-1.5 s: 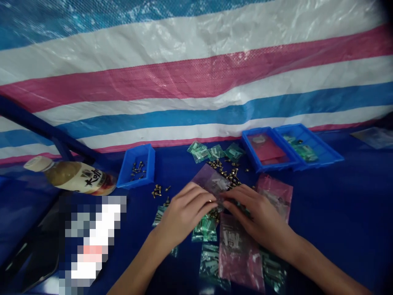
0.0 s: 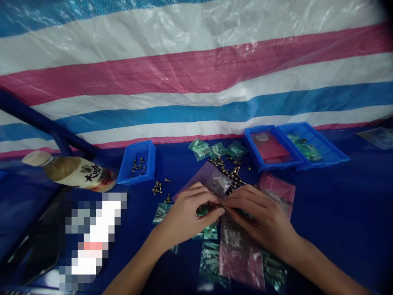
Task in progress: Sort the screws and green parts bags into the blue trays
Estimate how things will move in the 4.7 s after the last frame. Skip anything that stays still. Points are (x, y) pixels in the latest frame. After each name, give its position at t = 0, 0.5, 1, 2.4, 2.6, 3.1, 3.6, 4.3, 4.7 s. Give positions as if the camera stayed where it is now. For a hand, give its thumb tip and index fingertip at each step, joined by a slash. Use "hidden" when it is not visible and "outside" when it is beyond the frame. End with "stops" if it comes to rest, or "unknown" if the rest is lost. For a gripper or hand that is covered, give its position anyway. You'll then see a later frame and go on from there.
small brass screw: (222, 206) (185, 174) hidden hidden hidden hidden hidden hidden hidden
small brass screw: hidden hidden hidden hidden hidden hidden hidden (162, 185) (189, 184)
left hand: (222, 208)/(220, 209) (184, 177)/(185, 175) (162, 173)/(167, 170) (225, 208)/(225, 203) (224, 207)/(223, 206) (170, 171)/(165, 176) (152, 177)/(156, 176) (161, 185)/(164, 185) (188, 185)/(190, 182)
right hand: (231, 210)/(222, 208) (235, 197)/(228, 191) (233, 199)/(227, 197) (230, 205)/(229, 211) (230, 208)/(225, 211) (225, 211)/(220, 206) (228, 208)/(224, 207) (228, 209)/(225, 210) (228, 208)/(222, 207)

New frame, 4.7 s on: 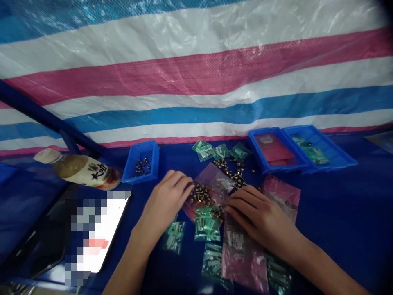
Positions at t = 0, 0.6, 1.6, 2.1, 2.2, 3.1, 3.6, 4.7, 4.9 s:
small brass screw: (193, 185) (224, 206) (212, 199) hidden hidden hidden hidden hidden hidden
small brass screw: hidden hidden hidden hidden hidden (220, 215) (221, 213) (134, 167) hidden
left hand: (192, 186)/(193, 183) (223, 210)/(226, 204) (211, 199)/(209, 197) (163, 177)/(162, 174) (169, 185)/(168, 183) (221, 219)/(220, 216) (225, 217)/(225, 214) (133, 169)/(128, 171) (147, 175)/(148, 174)
right hand: (231, 210)/(226, 209) (229, 210)/(227, 214) (232, 213)/(224, 208) (234, 209)/(226, 205) (234, 209)/(227, 206) (227, 221)/(222, 217) (229, 217)/(225, 220) (239, 209)/(231, 202) (240, 212)/(232, 207)

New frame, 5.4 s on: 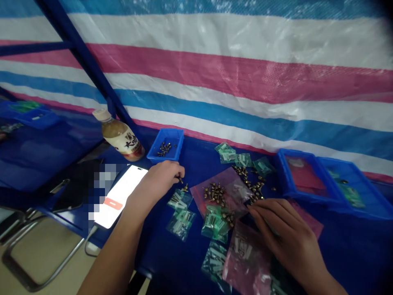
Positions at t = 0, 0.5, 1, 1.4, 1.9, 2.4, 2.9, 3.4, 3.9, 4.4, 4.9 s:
small brass screw: (181, 179) (213, 189) (242, 216) (242, 217) (246, 216) (242, 211) (179, 153) hidden hidden hidden hidden
small brass screw: (182, 171) (182, 171) (182, 171) (182, 171) (182, 171) (182, 171) (182, 171) (182, 171) (237, 201) (242, 213) (242, 212)
left hand: (179, 180)/(183, 181) (213, 190)/(215, 190) (237, 217)/(241, 218) (243, 220)/(241, 218) (245, 218)/(240, 224) (240, 213)/(227, 224) (178, 156)/(179, 152) (179, 172)/(187, 169) (229, 203)/(239, 197) (243, 216)/(245, 215) (240, 214)/(239, 213)
right hand: (255, 217)/(250, 212) (249, 215)/(244, 211) (246, 218)/(244, 226) (248, 218)/(245, 228) (252, 223)/(246, 226) (255, 235)/(240, 221) (263, 230)/(249, 212) (255, 220)/(248, 213) (250, 215)/(242, 202) (248, 219)/(242, 223) (249, 222)/(246, 229)

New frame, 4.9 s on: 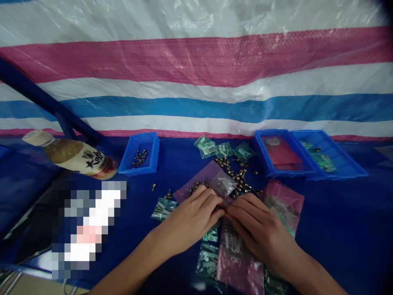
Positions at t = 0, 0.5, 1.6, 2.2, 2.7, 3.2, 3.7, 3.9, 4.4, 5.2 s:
small brass screw: (154, 187) (154, 187) (157, 184) (216, 201) (223, 208) (224, 209) (227, 212) (222, 210) (137, 155) hidden
small brass screw: (169, 194) (169, 194) (169, 194) (169, 194) (169, 194) (169, 194) (169, 194) (169, 194) (169, 194) (172, 186)
left hand: (223, 211)/(222, 210) (221, 211)/(220, 221) (156, 187)/(161, 185) (216, 205)/(210, 208) (223, 214)/(223, 200) (221, 213)/(221, 213) (223, 213)/(218, 222) (220, 210)/(214, 219) (141, 158)/(135, 155) (173, 189)/(175, 189)
right hand: (231, 219)/(230, 227) (237, 233)/(222, 222) (234, 222)/(223, 214) (229, 217)/(220, 203) (231, 216)/(229, 219) (233, 220)/(230, 227) (235, 234)/(225, 227) (234, 227)/(222, 219) (235, 224)/(224, 215) (237, 221)/(227, 214)

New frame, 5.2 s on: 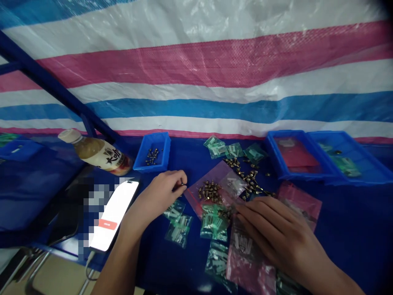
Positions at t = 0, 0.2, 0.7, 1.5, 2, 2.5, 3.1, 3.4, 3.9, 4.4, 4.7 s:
small brass screw: (183, 184) (196, 181) (234, 209) (232, 211) (226, 210) hidden hidden hidden hidden hidden hidden
small brass screw: hidden hidden hidden hidden hidden hidden (204, 183) (219, 192) (227, 200) (232, 208) (226, 201)
left hand: (184, 186)/(186, 187) (195, 184)/(201, 178) (227, 212)/(239, 206) (234, 216)/(229, 213) (222, 202)/(217, 210) (191, 171)/(192, 167) (202, 181)/(203, 181) (219, 195)/(219, 189) (226, 204)/(229, 200) (232, 214)/(234, 207) (225, 204)/(226, 200)
right hand: (248, 221)/(238, 213) (245, 218)/(236, 209) (240, 214)/(237, 221) (240, 217)/(236, 220) (236, 228)/(227, 221) (237, 214)/(226, 198) (228, 208)/(217, 192) (236, 211)/(223, 196) (240, 210)/(231, 197) (240, 211)/(235, 213) (241, 211)/(234, 209)

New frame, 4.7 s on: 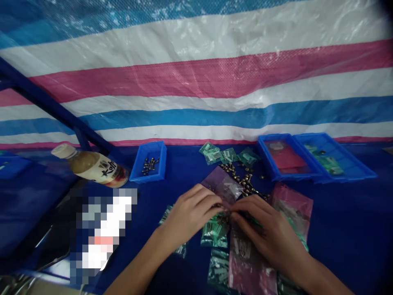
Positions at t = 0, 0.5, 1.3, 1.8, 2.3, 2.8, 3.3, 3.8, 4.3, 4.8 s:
small brass screw: hidden hidden (198, 196) (199, 191) (230, 211) (232, 214) (230, 216) (232, 215) (231, 216) (194, 179)
left hand: (222, 209)/(224, 205) (172, 173)/(172, 169) (198, 198)/(199, 198) (198, 193)/(197, 193) (227, 214)/(234, 209) (230, 217)/(232, 213) (224, 219)/(227, 223) (229, 218)/(229, 218) (228, 218)/(223, 229) (192, 181)/(191, 184)
right hand: (239, 215)/(232, 213) (240, 218)/(232, 215) (239, 222)/(231, 219) (240, 220)/(232, 216) (237, 216)/(230, 212) (239, 218)/(237, 227) (238, 224)/(234, 232) (243, 225)/(234, 229) (247, 241)/(228, 233) (243, 225)/(230, 214)

